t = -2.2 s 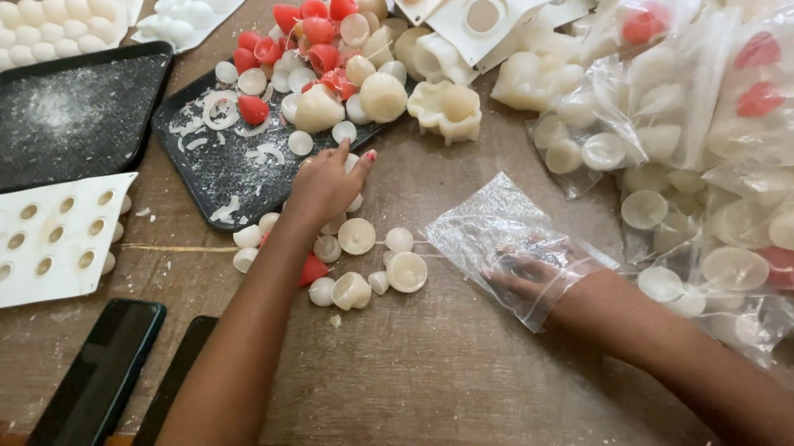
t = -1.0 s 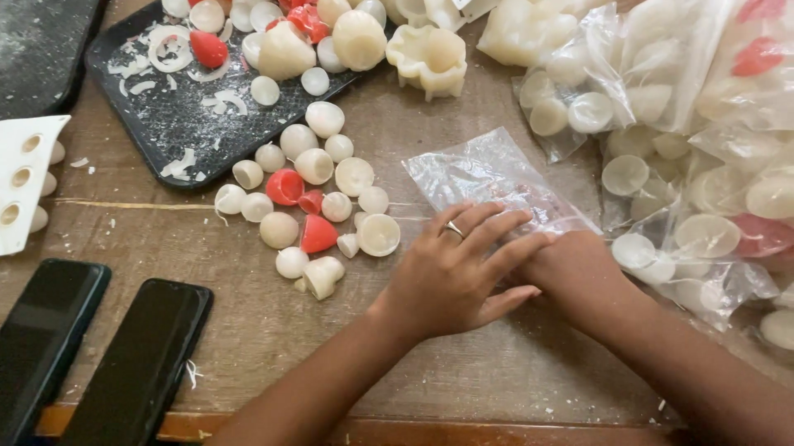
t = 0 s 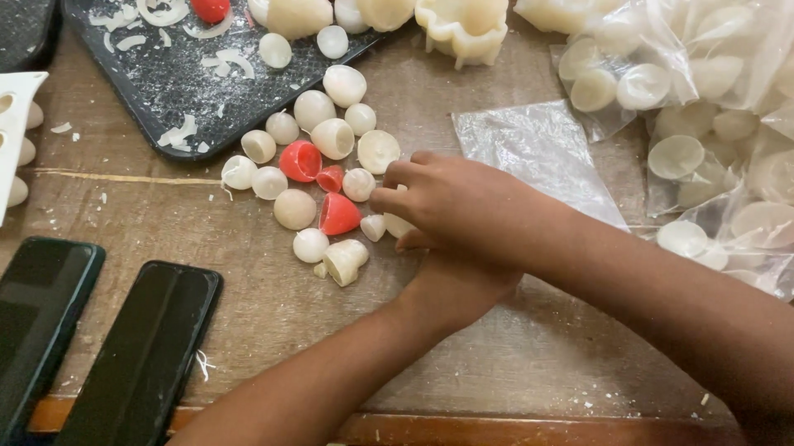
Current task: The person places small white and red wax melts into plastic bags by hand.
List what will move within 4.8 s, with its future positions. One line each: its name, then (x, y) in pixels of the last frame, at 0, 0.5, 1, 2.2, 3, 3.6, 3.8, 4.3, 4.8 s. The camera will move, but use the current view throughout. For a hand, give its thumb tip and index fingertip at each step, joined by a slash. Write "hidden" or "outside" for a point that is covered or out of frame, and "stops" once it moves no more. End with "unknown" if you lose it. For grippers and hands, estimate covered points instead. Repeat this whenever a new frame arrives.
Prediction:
clear plastic bag: (536, 159) (526, 195) (532, 146) (498, 161) (493, 150) (528, 173) (513, 180) (504, 192) (523, 199)
large white cup-shaped wax melt: (397, 221) (539, 163) (638, 150) hidden (497, 147) (549, 145) hidden hidden hidden
cream round wax melt: (378, 151) (378, 151) (378, 151) (378, 151) (378, 151) (378, 151) (378, 151) (365, 148) (394, 135)
left hand: (514, 260)/(517, 227) (522, 238)/(532, 223) (487, 172)/(532, 122) (549, 251)/(593, 199) (532, 244)/(572, 188) (515, 253)/(556, 212) (514, 258)/(550, 222) (521, 268)/(540, 249) (517, 263)/(541, 231)
right hand: (407, 251)/(373, 201) (546, 176)/(523, 134) (634, 170)/(642, 104) (531, 230)/(511, 182) (515, 213)/(493, 173) (600, 277)/(553, 249) (544, 204)/(511, 182) (382, 148)/(386, 124) (412, 137)/(408, 111)

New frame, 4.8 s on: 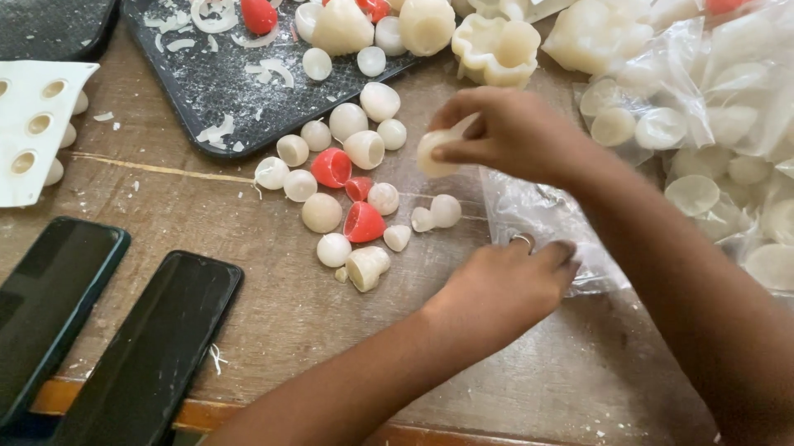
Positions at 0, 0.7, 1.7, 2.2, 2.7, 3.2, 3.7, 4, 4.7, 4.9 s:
clear plastic bag: (546, 225) (562, 190) (542, 193) (538, 190) (532, 189) (524, 221) (540, 181) (532, 195) (542, 188) (543, 186)
large white cup-shaped wax melt: hidden (580, 180) hidden hidden (543, 167) hidden hidden hidden (559, 164) (562, 165)
cream round wax melt: (438, 152) hidden (502, 174) (508, 171) (500, 168) hidden hidden hidden (513, 170) (518, 169)
cream dome-shaped wax melt: (363, 149) (363, 149) (363, 149) (363, 149) (363, 149) (363, 149) (374, 155) (392, 158) (586, 241) (573, 229)
left hand: (535, 286)/(561, 258) (538, 257)/(600, 200) (552, 279)/(606, 234) (541, 276)/(594, 223) (537, 280)/(579, 232) (532, 281)/(561, 251) (523, 292)/(533, 282) (522, 289)/(544, 266) (526, 252)/(570, 197) (534, 254)/(575, 204)
right hand: (445, 157)/(442, 132) (572, 268)/(568, 232) (550, 264)/(527, 217) (549, 269)/(534, 243) (607, 295)/(580, 274) (418, 175)/(399, 150) (379, 178)/(372, 136) (398, 182)/(384, 133) (594, 286)/(602, 217) (555, 267)/(574, 215)

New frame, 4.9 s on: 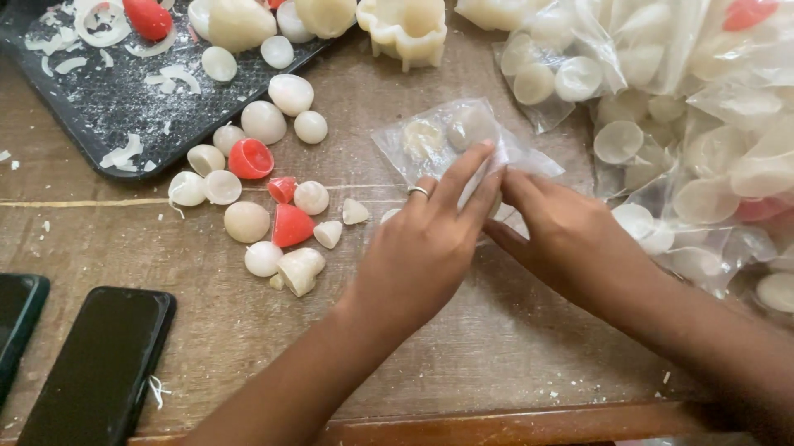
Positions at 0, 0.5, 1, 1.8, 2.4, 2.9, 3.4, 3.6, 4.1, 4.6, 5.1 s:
clear plastic bag: (459, 151) (462, 155) (460, 155) (448, 186) (437, 176) (441, 173) (453, 165) (458, 160) (464, 161) (471, 161) (475, 169)
large white cup-shaped wax melt: (469, 126) (468, 125) (460, 118) hidden hidden hidden (465, 124) (473, 128) (475, 122) (482, 127) (486, 134)
cream round wax melt: (423, 138) (423, 140) (418, 139) (416, 145) (415, 149) (419, 144) (421, 141) (427, 143) (429, 144) (434, 143) (443, 146)
cream dome-shaped wax melt: (494, 189) (476, 170) (480, 152) hidden hidden hidden (475, 162) (480, 160) (493, 156) (502, 163) (502, 167)
large white wax melt with wick: (290, 94) (290, 94) (290, 94) (290, 94) (294, 91) (302, 85) (578, 175) (511, 233) hidden hidden hidden
left hand: (460, 220)/(488, 164) (468, 237)/(508, 180) (469, 244)/(511, 189) (465, 249)/(481, 221) (474, 259)/(487, 241) (472, 259)/(490, 235) (460, 240)/(492, 189) (461, 236)/(489, 168) (476, 249)/(512, 190) (483, 259)/(519, 198) (475, 257)/(515, 206)
right hand: (488, 230)/(496, 175) (528, 225)/(511, 186) (506, 244)/(483, 198) (361, 143)/(344, 128) (307, 88)/(289, 64) (295, 87)/(292, 49) (611, 184)/(579, 118) (533, 264)/(518, 211) (469, 227)/(446, 179) (484, 230)/(451, 190) (538, 252)/(515, 223)

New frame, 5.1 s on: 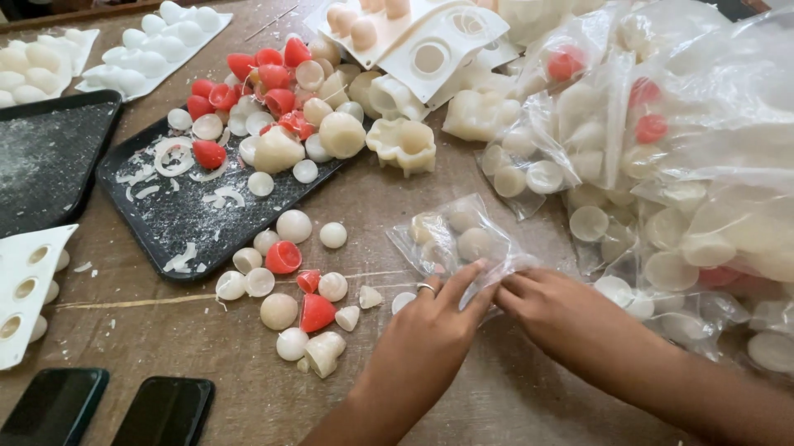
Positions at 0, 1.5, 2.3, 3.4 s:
large white cup-shaped wax melt: (463, 217) (488, 206) (482, 213) hidden
cream round wax melt: (428, 228) (447, 213) (442, 218) hidden
left hand: (459, 323)/(488, 277) (433, 287)/(429, 275) (440, 268)/(439, 253) (447, 260)/(445, 251)
right hand: (523, 316)/(499, 290) (533, 280)/(534, 262) (499, 291)/(495, 263) (505, 266)/(477, 251)

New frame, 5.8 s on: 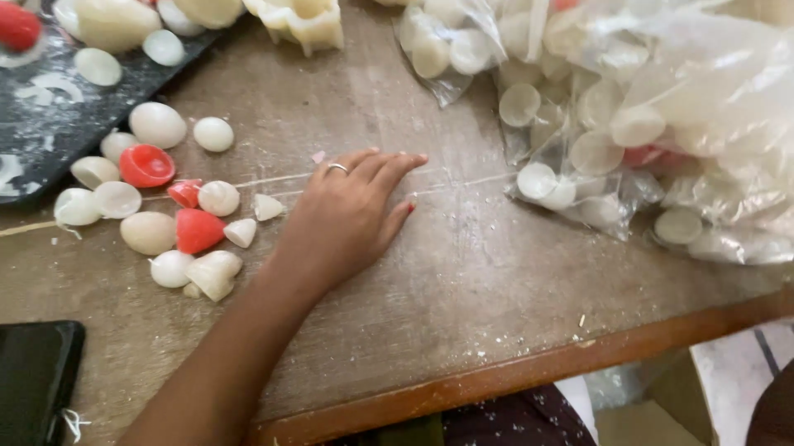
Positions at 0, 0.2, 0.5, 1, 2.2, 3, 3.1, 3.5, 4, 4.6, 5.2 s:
clear plastic bag: hidden hidden hidden hidden outside (467, 178) (449, 209) (449, 149) (403, 104) (372, 99) (405, 122)
left hand: (417, 206)/(420, 155) (425, 214)/(430, 172) (430, 210)/(437, 181) (406, 199)/(411, 189) (430, 214)/(439, 201) (395, 171)/(397, 150) (396, 173)/(400, 160) (368, 132)/(345, 97) (404, 164)/(396, 158) (367, 142)/(366, 130) (419, 182)/(428, 157)

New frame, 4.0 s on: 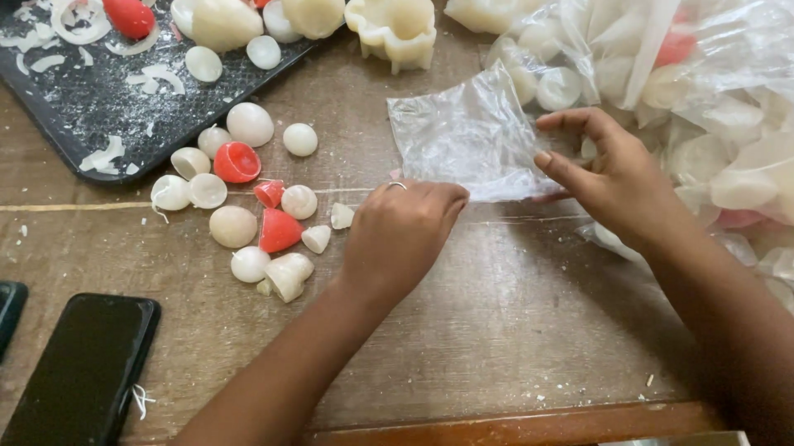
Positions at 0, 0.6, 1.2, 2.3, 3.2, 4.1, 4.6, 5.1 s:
clear plastic bag: (471, 142) (443, 136) (473, 162) (438, 131) (449, 197) (455, 189) (455, 188) (437, 166)
white dome-shaped wax melt: (249, 124) (249, 124) (249, 124) (249, 124) (312, 147) (326, 132) (324, 111) (502, 208)
small white wax melt with wick: (171, 192) (171, 192) (171, 192) (154, 195) (173, 186) (354, 112) (330, 119) (330, 119)
small white cup-shaped wax melt: (207, 190) (207, 190) (207, 190) (186, 197) (228, 199) stops
small cream cup-shaped wax melt: (190, 162) (190, 162) (190, 162) hidden (247, 158) stops
red cup-shaped wax melt: (236, 162) (236, 162) (236, 162) hidden (270, 178) stops
left hand: (466, 203)/(458, 196) (433, 179)/(432, 166) (482, 226)/(495, 203) (457, 245)/(460, 241) (459, 257)/(461, 244) (461, 255)/(463, 249) (457, 253)/(462, 242) (437, 232)/(459, 191)
right hand: (538, 164)/(542, 135) (487, 215)/(489, 190) (487, 236)/(464, 203) (170, 229)/(137, 205) (244, 144)/(226, 140) (362, 111)/(351, 97) (313, 118)/(308, 76) (521, 238)/(493, 185)

